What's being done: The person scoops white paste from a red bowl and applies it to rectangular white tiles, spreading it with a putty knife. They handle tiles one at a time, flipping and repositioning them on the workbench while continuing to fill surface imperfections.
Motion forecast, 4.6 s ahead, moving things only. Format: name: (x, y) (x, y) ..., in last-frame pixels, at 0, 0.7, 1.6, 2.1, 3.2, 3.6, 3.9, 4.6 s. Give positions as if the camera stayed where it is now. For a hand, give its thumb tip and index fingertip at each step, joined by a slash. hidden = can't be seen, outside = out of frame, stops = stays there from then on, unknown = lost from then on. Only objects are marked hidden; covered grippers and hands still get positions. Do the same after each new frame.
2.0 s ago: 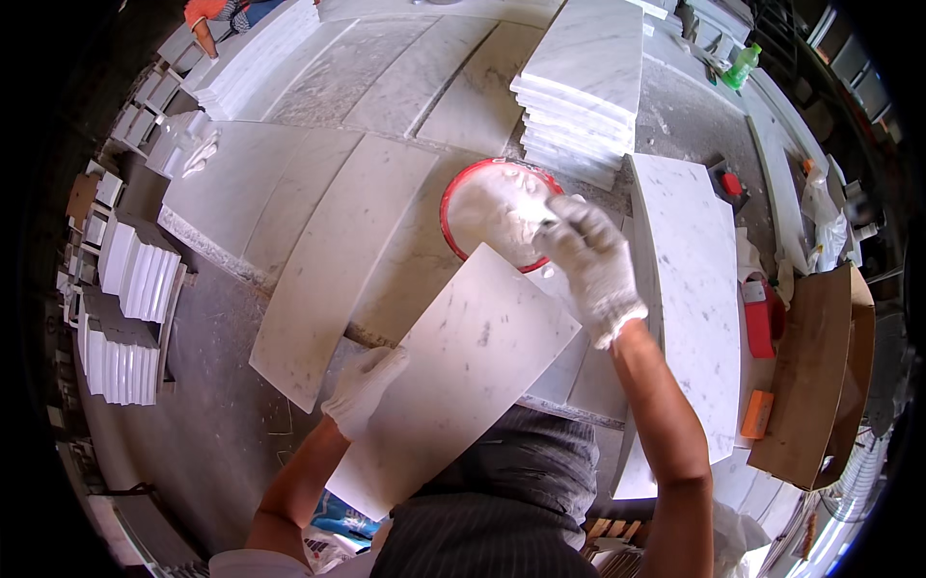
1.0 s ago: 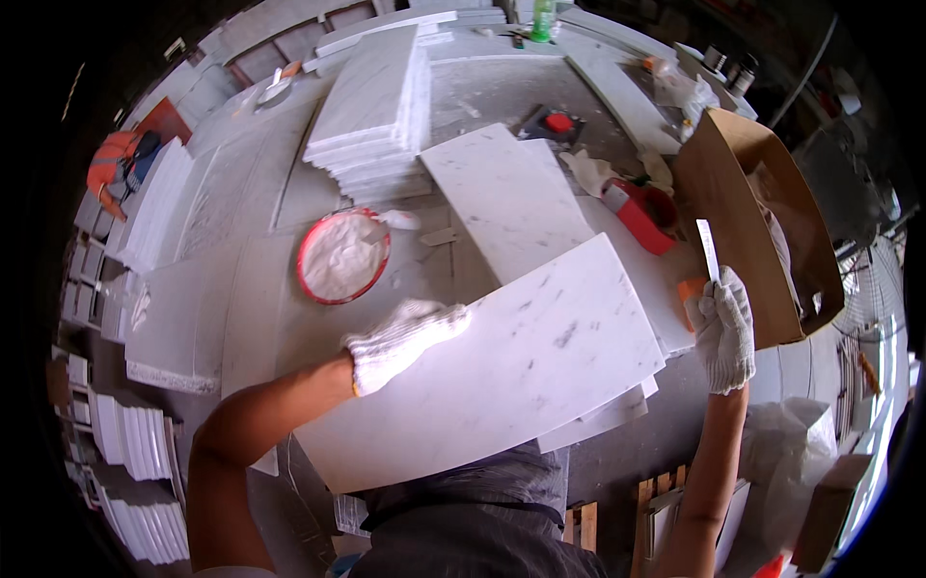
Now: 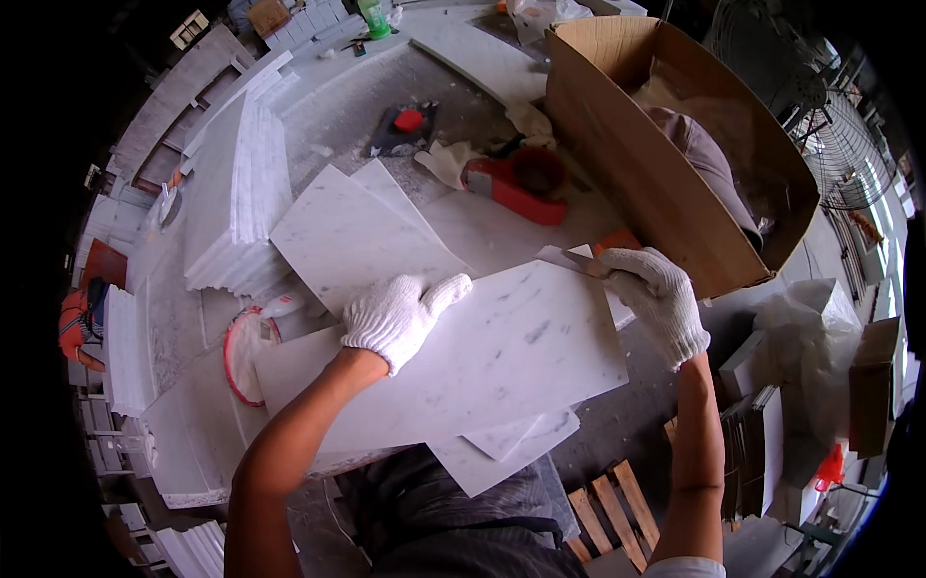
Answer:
narrow metal putty blade: (573, 262) (567, 268) (576, 323) (567, 291) (587, 241) (593, 270) (600, 283) (616, 361)
left hand: (462, 284)/(434, 292) (469, 284)/(423, 305) stops
right hand: (617, 282)/(606, 257) (616, 284)/(602, 266) (624, 333)/(608, 315) (610, 301)/(602, 281) (599, 274)/(583, 271) (592, 295)/(582, 294) (604, 304)/(587, 303) (622, 371)/(604, 369)

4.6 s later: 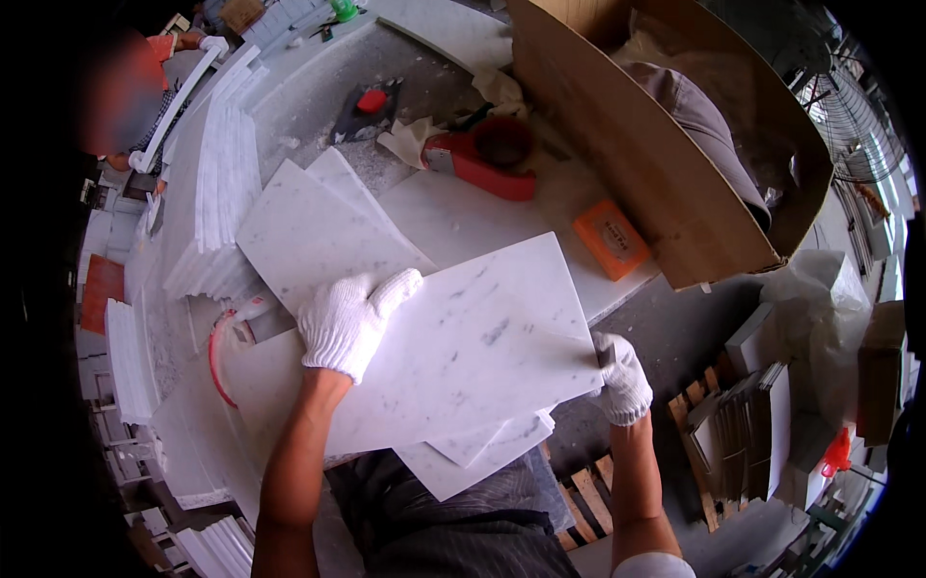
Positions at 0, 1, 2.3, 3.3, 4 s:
white marble tile with dark flecks: (427, 358) (404, 359) (400, 363) (315, 512) (312, 479)
narrow metal putty blade: (599, 354) (678, 273) (569, 298) (367, 499) (296, 393)
left hand: (412, 277)/(386, 294) (418, 271)/(391, 275) (411, 273)/(381, 296) (291, 490)/(292, 494) (293, 486)/(304, 490)
right hand: (605, 366)/(587, 362) (664, 324)/(658, 308) (608, 324)/(601, 312) (365, 489)/(358, 491) (312, 407)/(308, 408)

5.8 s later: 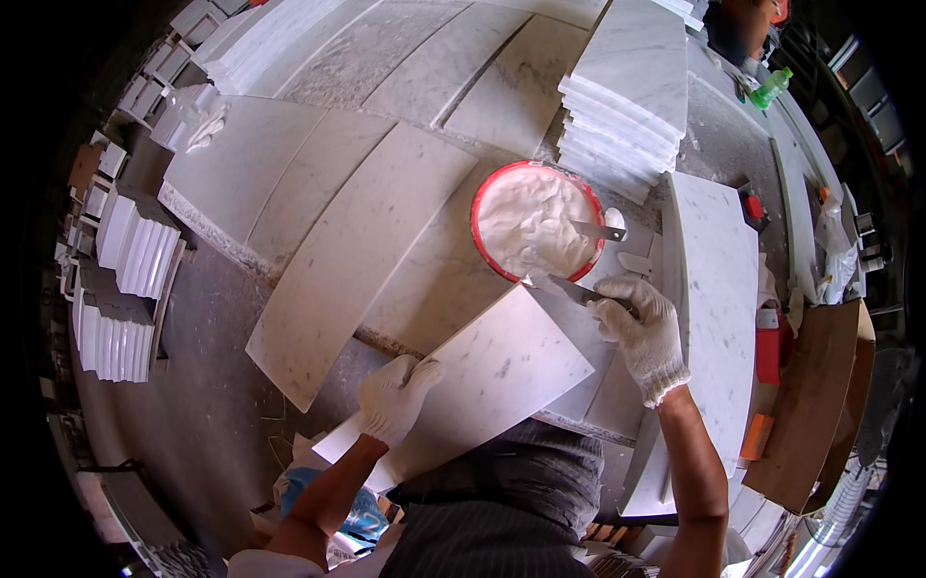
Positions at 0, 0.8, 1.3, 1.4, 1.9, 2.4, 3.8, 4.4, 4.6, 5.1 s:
narrow metal putty blade: (574, 290) (560, 294) (574, 287) (593, 278) (551, 269) stops
small white squeeze bottle: (615, 223) (615, 223) (615, 223) (615, 223) (615, 223) (615, 224) (574, 325) stops
right hand: (601, 303)/(597, 294) (600, 315)/(601, 301) (608, 309)/(612, 295) (614, 298)/(618, 282) (587, 287)/(588, 260) (617, 242)/(629, 215) (597, 330)/(593, 302) (593, 329)/(591, 297) stops

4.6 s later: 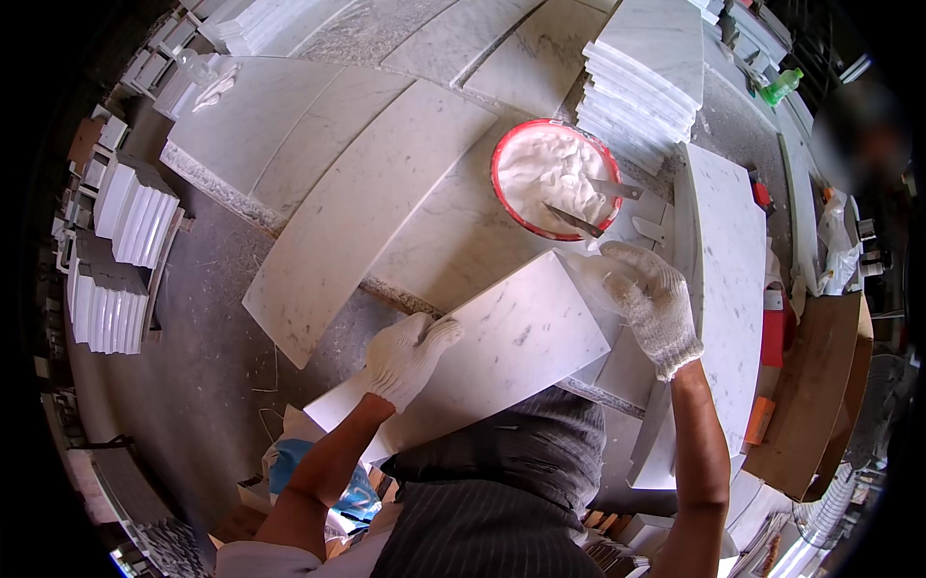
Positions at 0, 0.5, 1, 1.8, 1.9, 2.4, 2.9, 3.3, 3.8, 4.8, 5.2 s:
white marble tile with dark flecks: (467, 355) (468, 355) (469, 354) (468, 354) (471, 354) (465, 362) (467, 358) (468, 357) (472, 358) (451, 372) (452, 371)
small white squeeze bottle: (593, 275) (592, 274) (593, 273) (592, 273) (596, 274) (701, 233) (648, 195) stops
left hand: (458, 325)/(428, 345) (458, 326)/(429, 344) (458, 326)/(431, 344) (458, 324)/(429, 343) (460, 325)/(431, 342) (459, 325)/(437, 340) (455, 326)/(434, 341) (454, 326)/(431, 341) (456, 328)/(431, 339) (415, 257)/(397, 233) (299, 238)/(270, 220)
right hand: (609, 283)/(607, 252) (607, 279)/(606, 250) (615, 284)/(608, 253) (608, 281)/(605, 252) (609, 281)/(608, 250) (709, 237)/(691, 217) (644, 193)/(652, 184) (641, 205)/(668, 185) (620, 286)/(635, 246) (551, 296)/(578, 302) (554, 299)/(580, 308)

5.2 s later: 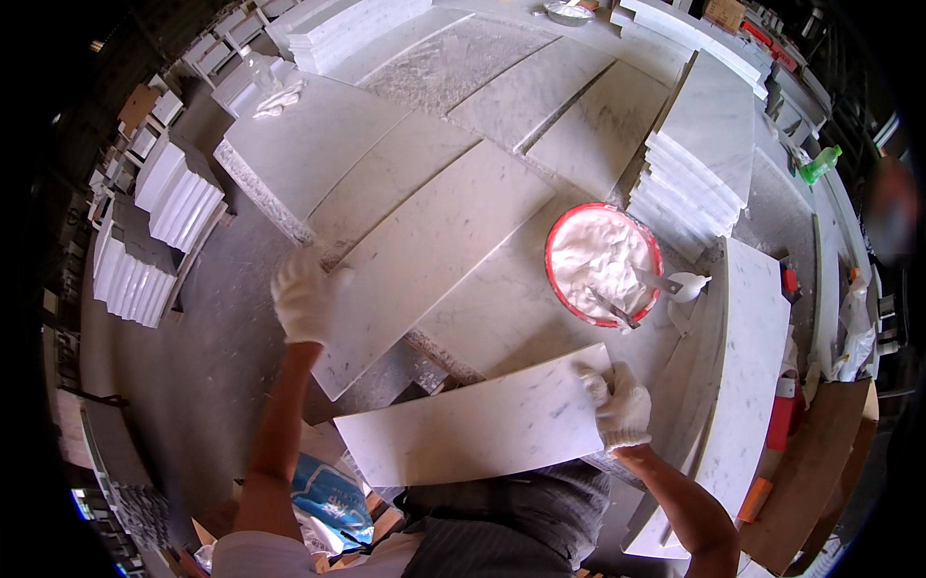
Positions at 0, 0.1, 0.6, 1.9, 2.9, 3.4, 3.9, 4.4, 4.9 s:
white marble tile with dark flecks: (477, 426) (476, 427) (478, 425) (487, 424) (652, 475) (666, 471) (647, 460) (666, 470) (686, 464)
pale white marble tile: (417, 263) (411, 263) (387, 257) (370, 202) stops
narrow metal putty blade: (613, 308) (613, 308) (613, 308) (613, 308) (613, 308) (613, 308) (609, 305) (765, 347) (748, 516)
left hand: (347, 275)/(320, 251) (327, 278)/(317, 276) (329, 316)/(341, 316) (418, 398)/(413, 392) (643, 424)/(589, 416) (686, 424)/(632, 417) (668, 403)/(664, 388) (694, 414)/(650, 403) (707, 412)/(680, 382)
right hand: (583, 374)/(605, 383) (581, 373)/(603, 382) (582, 372)/(604, 380) (579, 371)/(599, 376) (760, 461)/(757, 470) (799, 466)/(802, 463) (625, 320)/(636, 287) (753, 350)/(745, 337) (736, 533)/(733, 526)

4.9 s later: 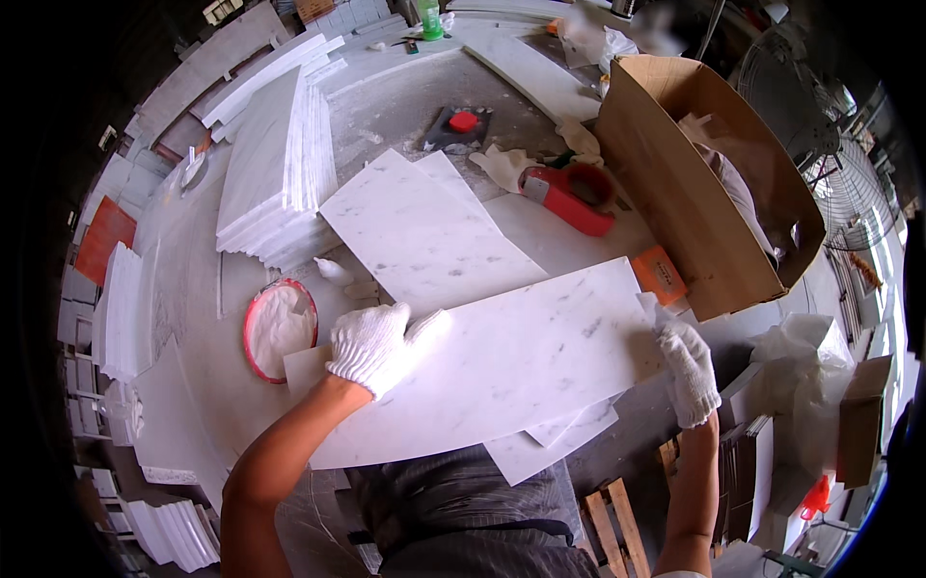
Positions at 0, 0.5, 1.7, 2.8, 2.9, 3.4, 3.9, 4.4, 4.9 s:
white marble tile with dark flecks: (485, 370) (493, 330) (567, 337) (567, 337) (570, 340) (549, 341) stops
narrow metal putty blade: (653, 312) (659, 368) (661, 416) (689, 378) (679, 365) (648, 363) (655, 363) (658, 360) (633, 422)
left hand: (438, 323)/(393, 331) (517, 267)/(455, 264) (684, 402)/(683, 386) (643, 409)/(659, 379) (633, 365)/(642, 334) (619, 333)/(599, 323) stops
right hand: (665, 335)/(658, 330) (668, 397)/(659, 399) (672, 425)/(654, 435) (698, 400)/(700, 376) (693, 385)/(694, 363) (678, 367)/(673, 355) (684, 373)/(678, 356) (684, 381)/(680, 364) (666, 424)/(663, 406)

